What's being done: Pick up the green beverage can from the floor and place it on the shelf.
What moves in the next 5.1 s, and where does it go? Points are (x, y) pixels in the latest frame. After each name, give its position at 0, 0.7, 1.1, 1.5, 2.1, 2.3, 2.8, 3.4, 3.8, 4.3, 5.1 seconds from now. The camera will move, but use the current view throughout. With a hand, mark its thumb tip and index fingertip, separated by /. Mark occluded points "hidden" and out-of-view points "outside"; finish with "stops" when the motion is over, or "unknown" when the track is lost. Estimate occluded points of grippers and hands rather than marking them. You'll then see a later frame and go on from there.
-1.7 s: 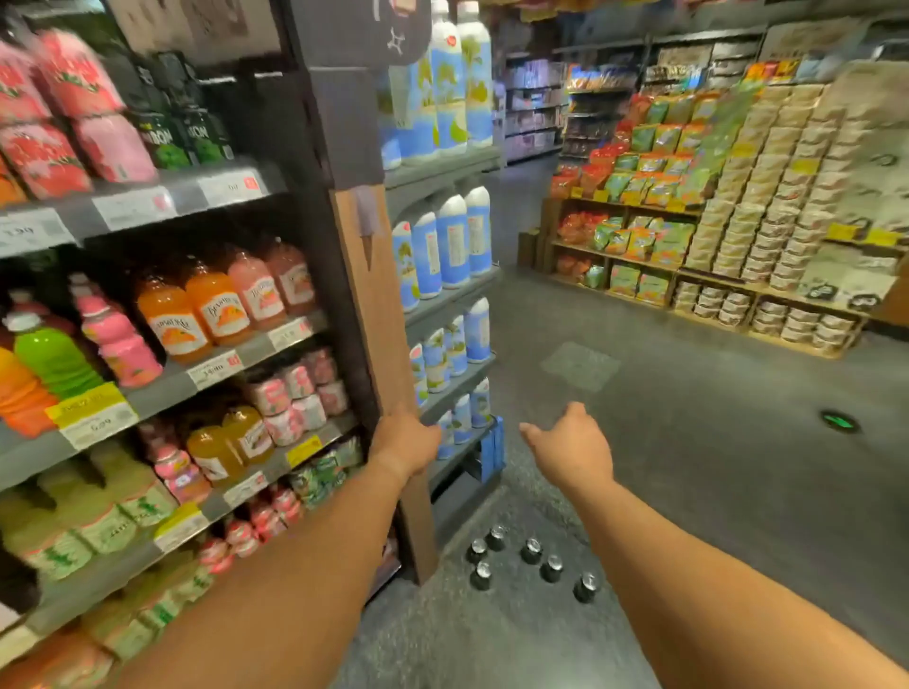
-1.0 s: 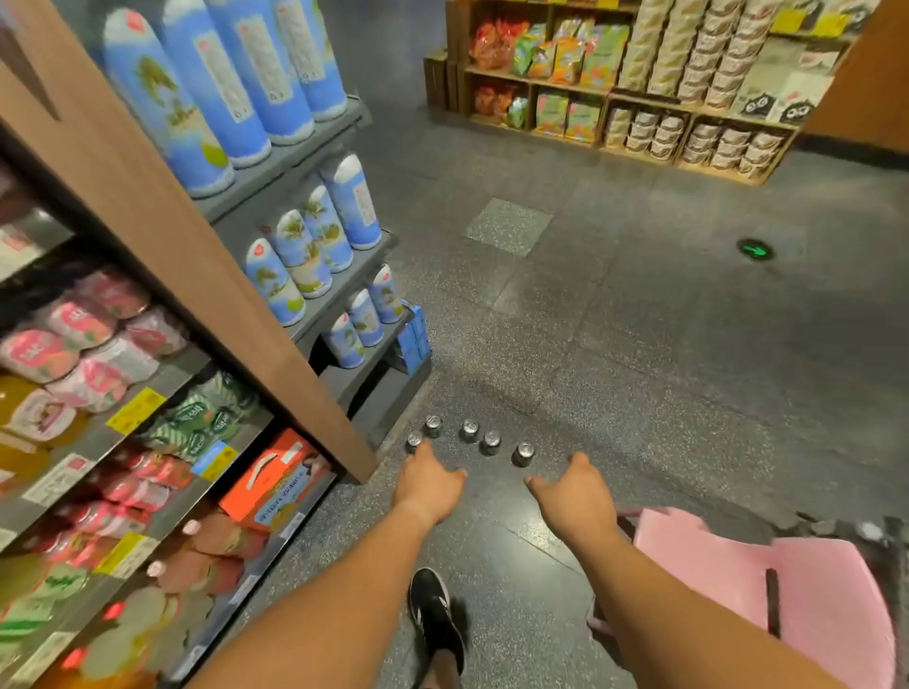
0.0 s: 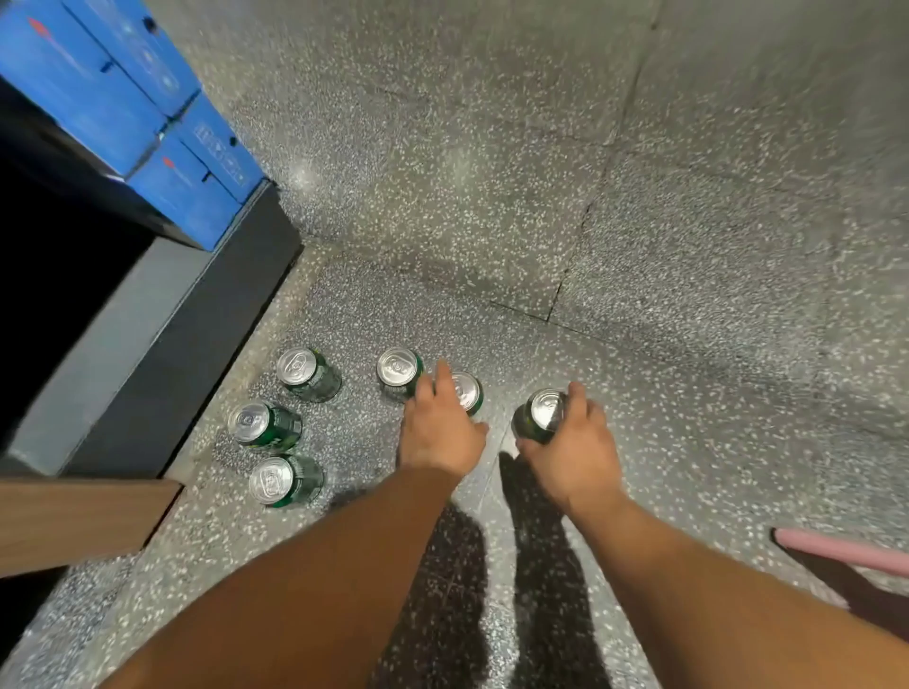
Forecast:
green beverage can: (541, 415) (533, 389) (331, 199) hidden hidden hidden hidden hidden hidden hidden hidden
green beverage can: (464, 393) (465, 387) (67, 295) hidden hidden hidden hidden hidden hidden hidden hidden
left hand: (484, 420)/(437, 359) (478, 402)/(449, 356) (68, 373)/outside unknown
right hand: (519, 438)/(573, 383) (504, 392)/(551, 380) (129, 307)/(380, 0) unknown

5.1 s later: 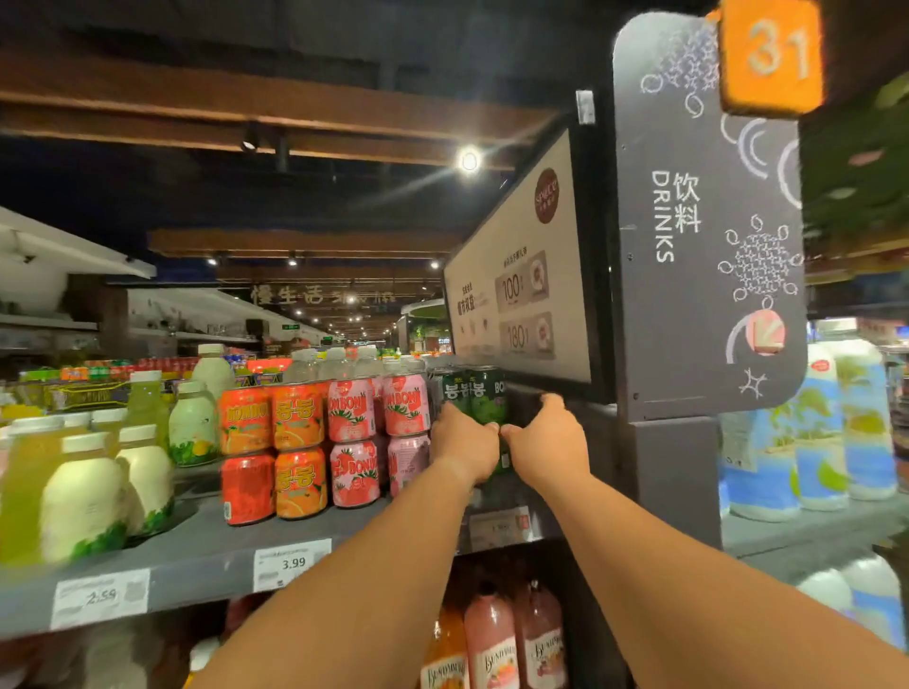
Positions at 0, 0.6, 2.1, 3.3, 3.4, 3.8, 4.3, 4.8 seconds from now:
green beverage can: outside outside outside outside outside outside outside (636, 608)
green beverage can: hidden outside outside outside outside outside outside (437, 605)
left hand: (492, 423)/(460, 414) outside outside outside outside outside outside (490, 630)/(410, 540)
right hand: (504, 424)/(542, 404) outside outside outside outside outside outside (643, 671)/(650, 530)

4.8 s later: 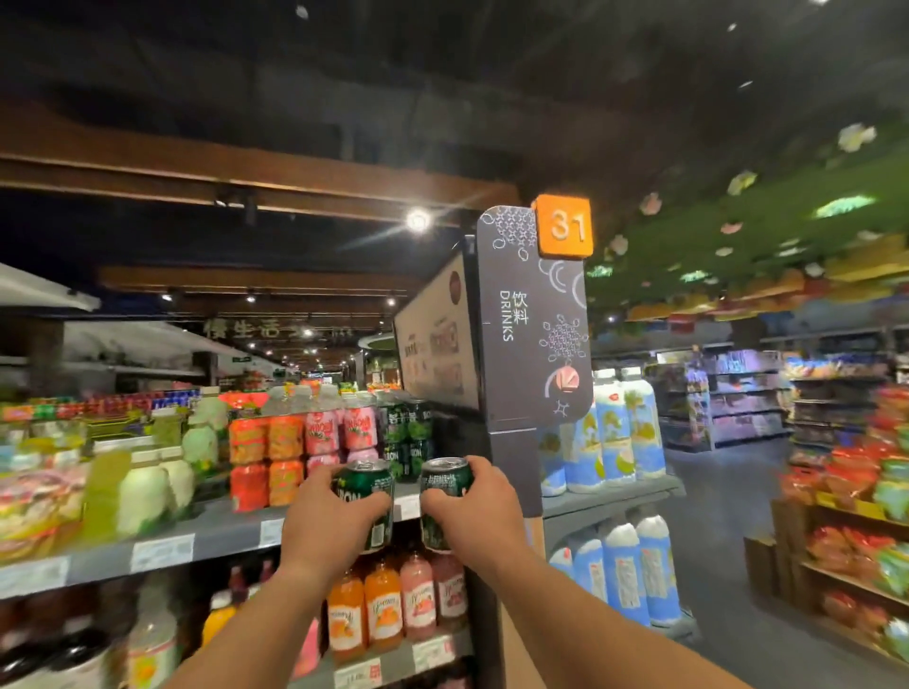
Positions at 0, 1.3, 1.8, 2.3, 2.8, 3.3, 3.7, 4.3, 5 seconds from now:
green beverage can: (445, 497) (435, 452) (427, 460) (426, 458) (424, 448) (427, 461) stops
green beverage can: (368, 500) (399, 454) (404, 460) (401, 454) (402, 449) (397, 465) stops
left hand: (385, 498)/(357, 471) (411, 451)/(387, 445) (409, 460)/(386, 458) (404, 461)/(389, 459) (404, 461)/(398, 466) (412, 510)/(396, 493) outside outside outside
right hand: (423, 493)/(446, 464) (427, 448)/(440, 439) (418, 454)/(436, 448) (417, 457)/(437, 449) (415, 449)/(437, 440) (434, 520)/(473, 511) outside outside outside

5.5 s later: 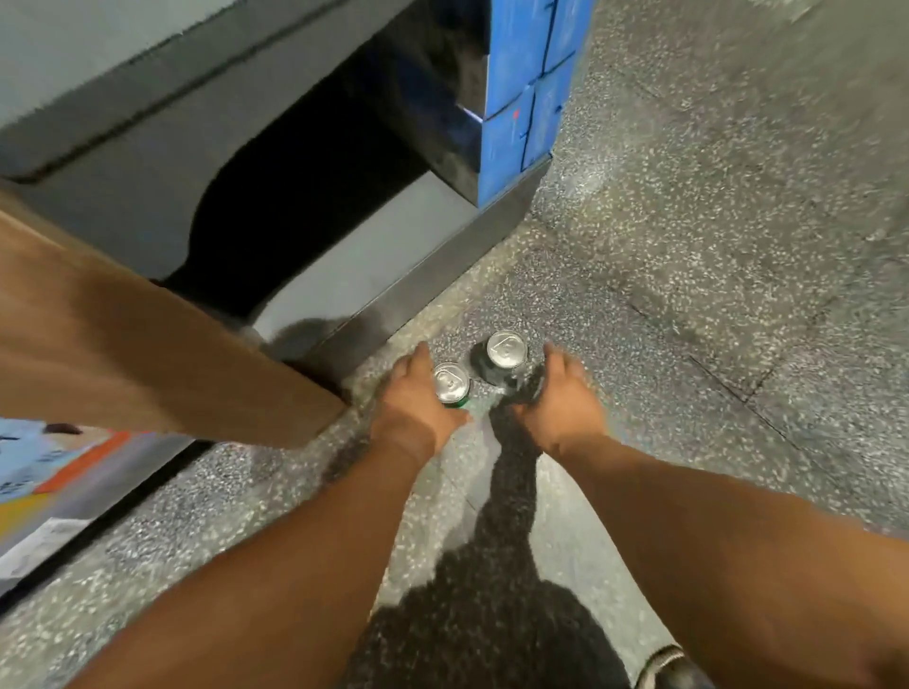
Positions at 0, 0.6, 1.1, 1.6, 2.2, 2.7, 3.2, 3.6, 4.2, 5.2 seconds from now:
left hand: (467, 416)/(419, 343) (464, 408)/(431, 357) unknown
right hand: (508, 402)/(551, 340) (483, 368)/(509, 343) unknown

